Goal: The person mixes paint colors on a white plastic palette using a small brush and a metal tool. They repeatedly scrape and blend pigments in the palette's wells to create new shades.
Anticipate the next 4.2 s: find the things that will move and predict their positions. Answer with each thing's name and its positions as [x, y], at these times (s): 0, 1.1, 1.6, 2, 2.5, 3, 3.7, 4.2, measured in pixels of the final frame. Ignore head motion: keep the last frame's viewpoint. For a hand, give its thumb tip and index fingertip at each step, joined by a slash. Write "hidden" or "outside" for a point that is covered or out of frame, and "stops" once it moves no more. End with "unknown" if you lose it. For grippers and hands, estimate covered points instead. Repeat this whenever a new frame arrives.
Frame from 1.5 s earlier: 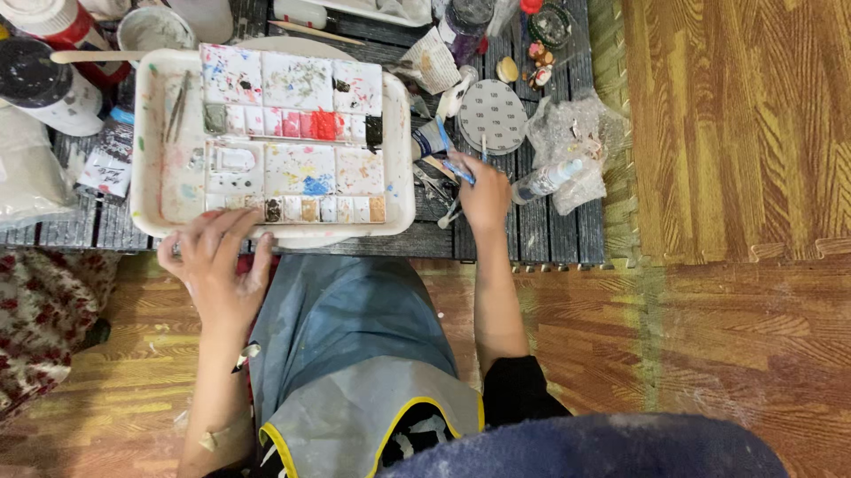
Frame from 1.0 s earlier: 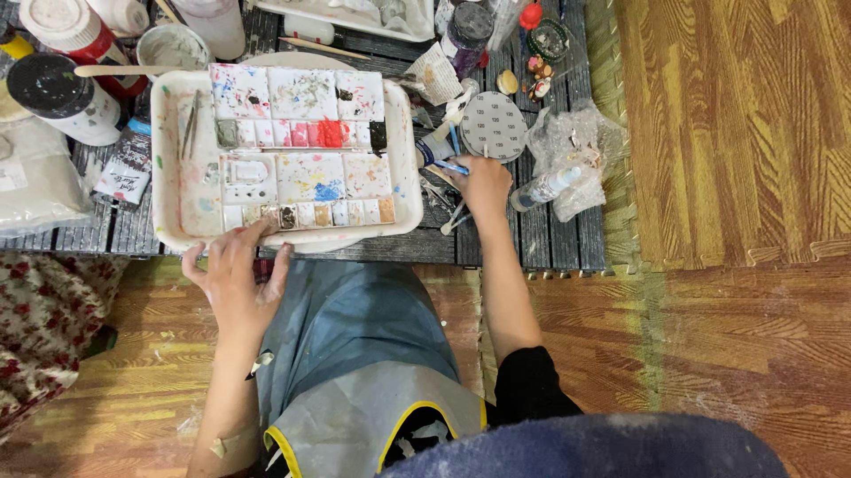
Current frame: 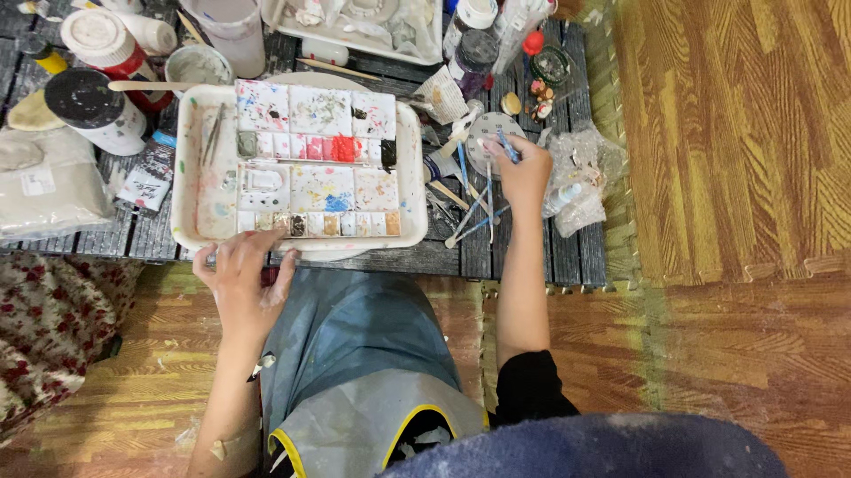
white tray with paint palette: [300, 169] [311, 170] [321, 178] [342, 172] stops
blue-handled craft knife: [508, 147] [480, 75] [390, 162] [344, 169] [342, 180] [305, 129] [311, 141] [308, 144]
left hand: [294, 252]/[279, 230] [282, 259]/[268, 249] [276, 230]/[234, 204] [274, 203]/[228, 157] [284, 214]/[236, 166] [287, 220]/[263, 180] [283, 216]/[266, 182] [280, 216]/[268, 185]
right hand: [489, 143]/[495, 135] [469, 61]/[467, 55] [360, 160]/[348, 159] [313, 173]/[313, 161] [315, 179]/[313, 169] [286, 133]/[295, 128] [295, 141]/[301, 141] [292, 144]/[299, 141]

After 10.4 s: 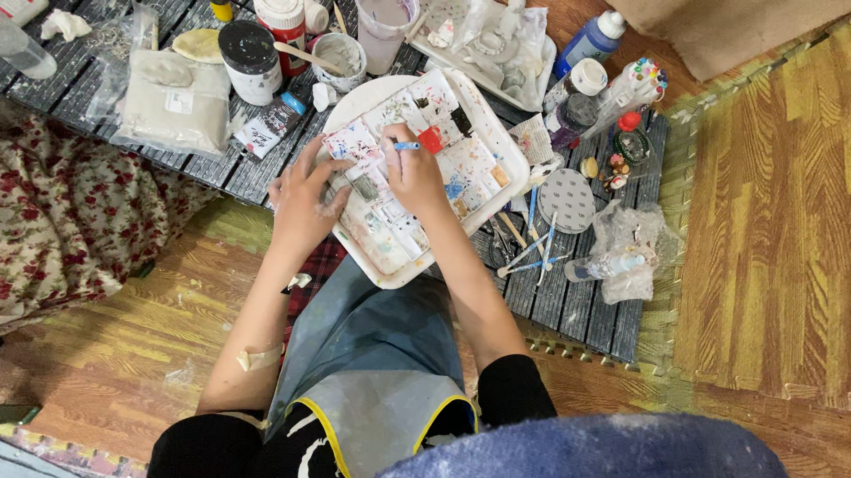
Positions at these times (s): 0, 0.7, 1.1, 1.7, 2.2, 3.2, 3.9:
white tray with paint palette: [419, 175] [413, 177] [413, 177] [398, 175] [394, 176] [383, 165] [384, 165]
blue-handled craft knife: [403, 146] [421, 140] [425, 142] [447, 258] [543, 258] [476, 226] [452, 209]
left hand: [348, 196]/[348, 168] [353, 165]/[354, 164] [350, 174]/[347, 166] [409, 248]/[413, 239] [351, 225]/[346, 207] [385, 272]/[387, 239] [382, 257]/[381, 222]
right hand: [386, 142]/[385, 136] [403, 132]/[400, 132] [406, 132]/[402, 121] [415, 246]/[433, 260] [520, 238]/[530, 246] [460, 222]/[455, 217] [431, 208]/[435, 202]

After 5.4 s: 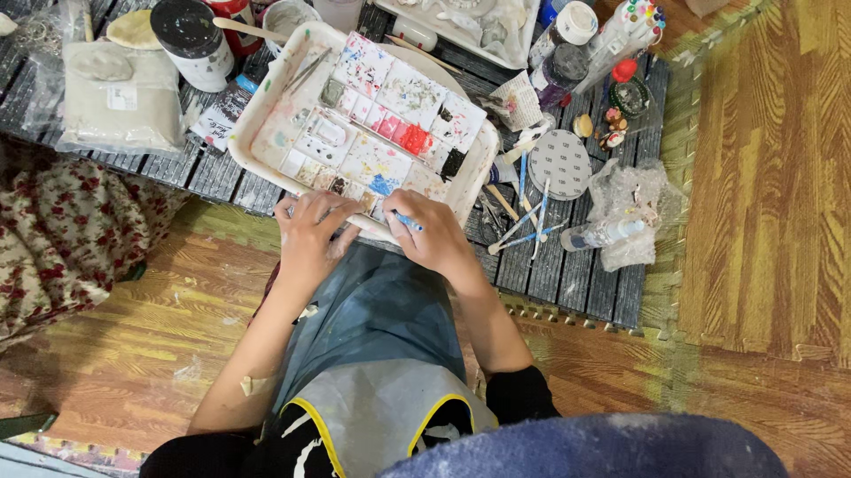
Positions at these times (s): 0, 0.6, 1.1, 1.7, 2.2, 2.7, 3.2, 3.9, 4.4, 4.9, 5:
blue-handled craft knife: [406, 220] [426, 201] [422, 198] [425, 197] [434, 191] [428, 195] [426, 204] [425, 211] [416, 218] [413, 228] [424, 219]
left hand: [361, 226]/[361, 205] [358, 227]/[358, 206] [356, 226]/[358, 206] [357, 228]/[358, 207] [357, 227]/[357, 206] [359, 228]/[359, 206] [374, 230]/[370, 210] [402, 241]/[394, 213] [394, 242]/[386, 214] [379, 244]/[375, 211] [378, 244]/[374, 212]
right hand: [390, 216]/[391, 210] [408, 198]/[406, 198] [405, 200]/[403, 196] [406, 201]/[403, 199] [410, 196]/[405, 198] [410, 199]/[406, 198] [416, 214]/[423, 196] [425, 219]/[426, 201] [418, 220]/[422, 198] [403, 231]/[412, 218] [405, 221]/[422, 210]

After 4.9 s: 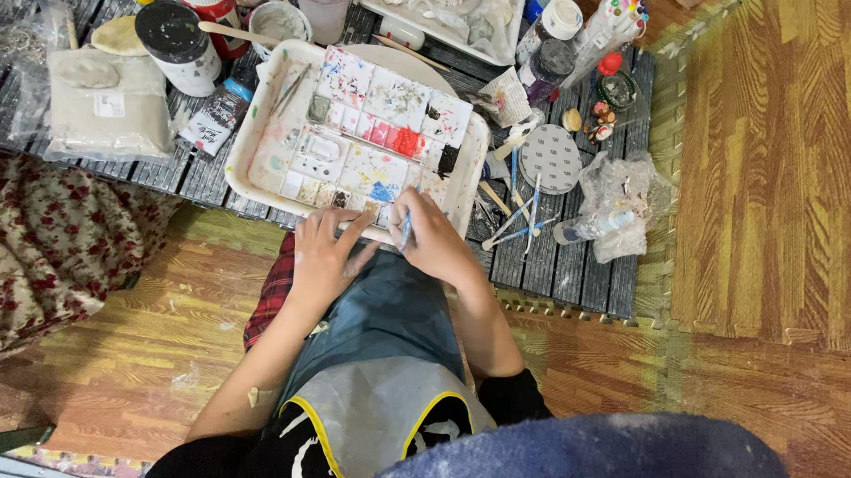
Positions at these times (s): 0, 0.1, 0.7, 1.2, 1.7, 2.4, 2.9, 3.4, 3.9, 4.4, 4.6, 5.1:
blue-handled craft knife: [407, 227] [418, 218] [424, 211] [407, 187] [420, 184] [413, 202] [434, 191] [442, 203] [433, 199] [407, 218] [407, 221] [401, 225]
left hand: [374, 244]/[369, 211] [373, 244]/[367, 212] [308, 238]/[325, 213] [336, 251]/[344, 231] [360, 260]/[343, 240] [354, 261]/[333, 244] [340, 212]/[326, 187] [389, 234]/[368, 202] [398, 239]/[369, 210] [370, 242]/[364, 220] stops
right hand: [398, 230]/[406, 216] [399, 220]/[415, 208] [400, 202]/[413, 194] [395, 194]/[389, 190] [403, 201]/[392, 195] [387, 213]/[384, 204] [406, 196]/[405, 189] [410, 203]/[416, 194] [403, 201]/[408, 197] [389, 212]/[386, 203] stops

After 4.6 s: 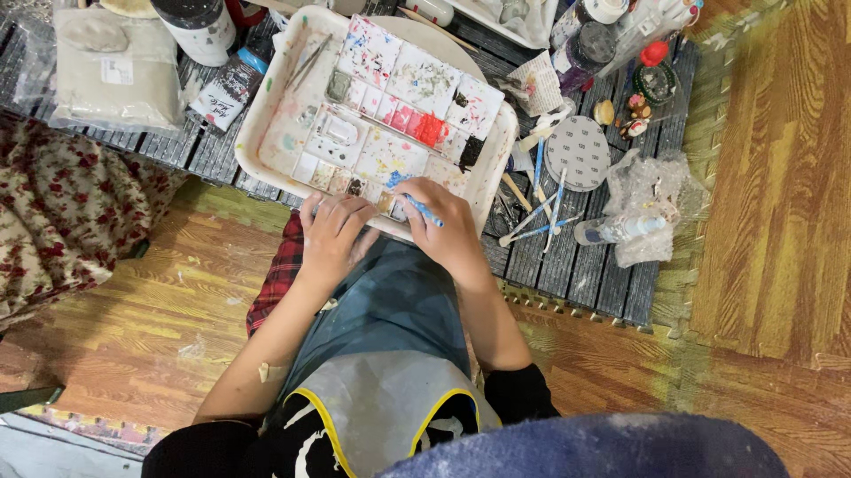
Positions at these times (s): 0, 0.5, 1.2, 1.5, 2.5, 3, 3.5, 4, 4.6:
blue-handled craft knife: [420, 208] [414, 212] [414, 212] [422, 205] [433, 198] [398, 179] [424, 163] [457, 159] [476, 158]
left hand: [381, 225]/[376, 206] [382, 225]/[377, 205] [381, 225]/[377, 207] [382, 225]/[377, 207] [384, 227]/[379, 211] [385, 226]/[380, 211] [392, 225]/[390, 211] [393, 230]/[393, 213] [395, 193]/[393, 201]
right hand: [403, 201]/[399, 188] [401, 202]/[396, 189] [400, 200]/[395, 188] [404, 201]/[401, 198] [404, 197]/[410, 194] [390, 196]/[390, 182] [404, 187]/[408, 180] [427, 172]/[428, 173] [440, 162]/[438, 165]

